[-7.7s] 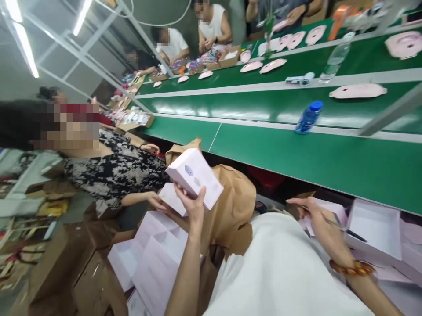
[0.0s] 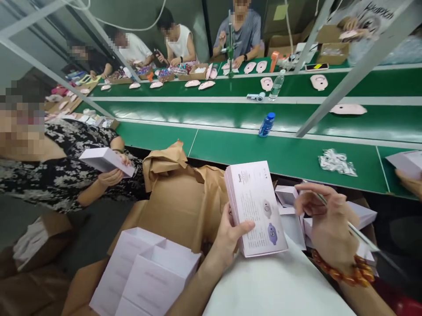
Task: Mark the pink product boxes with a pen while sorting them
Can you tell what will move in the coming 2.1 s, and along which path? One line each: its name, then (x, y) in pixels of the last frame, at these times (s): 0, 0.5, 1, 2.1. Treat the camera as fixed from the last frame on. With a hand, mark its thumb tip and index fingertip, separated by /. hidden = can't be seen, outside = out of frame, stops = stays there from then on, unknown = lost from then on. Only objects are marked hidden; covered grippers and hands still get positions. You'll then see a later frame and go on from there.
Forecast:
pen: (344, 222) (331, 242) (335, 245) hidden
pink product box: (256, 208) (249, 212) (252, 211) (274, 225)
left hand: (257, 221)/(241, 202) (250, 231)/(233, 206) (257, 232)/(235, 206) (273, 255)/(244, 214)
right hand: (322, 193)/(288, 191) (277, 208)/(295, 232) (282, 203)/(302, 235) unknown

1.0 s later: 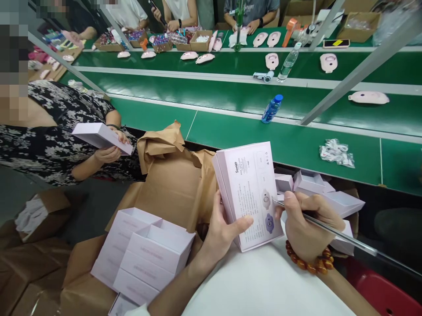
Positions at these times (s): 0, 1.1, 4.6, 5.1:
pen: (335, 232) hidden (197, 247) (235, 236)
pink product box: (249, 196) (271, 210) hidden hidden
pink product box: hidden hidden outside (207, 252)
left hand: (253, 217)/(232, 190) (267, 238)/(240, 199) outside (206, 291)/(186, 235)

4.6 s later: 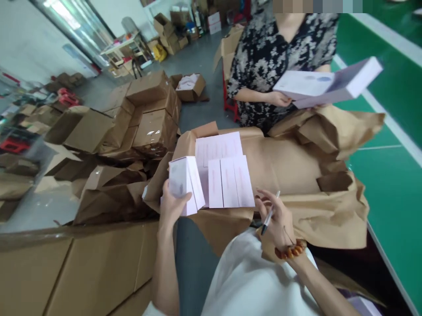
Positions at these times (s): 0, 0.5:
pen: (270, 214) (378, 287)
pink product box: (186, 184) (312, 241)
left hand: (190, 191)/(170, 177) (313, 261)/(293, 204)
right hand: (254, 198)/(253, 190) (337, 243)/(314, 224)

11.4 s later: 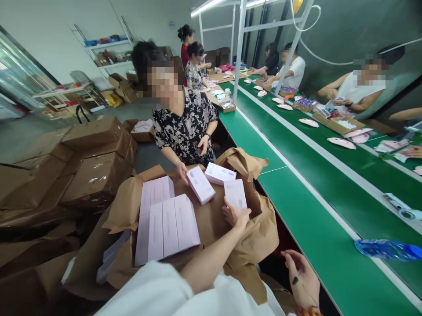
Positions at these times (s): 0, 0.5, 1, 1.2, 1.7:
pen: (297, 276) (266, 242) outside outside outside
pink product box: (235, 197) (240, 228) (231, 248) (225, 264) (193, 295)
left hand: (249, 214)/(226, 196) (249, 256)/(222, 221) (229, 261)/(220, 239) (223, 289)/(213, 256) outside/(182, 280)
right hand: (284, 250)/(283, 252) (245, 232)/(242, 213) (297, 282)/(270, 267) (249, 301)/(255, 315) outside

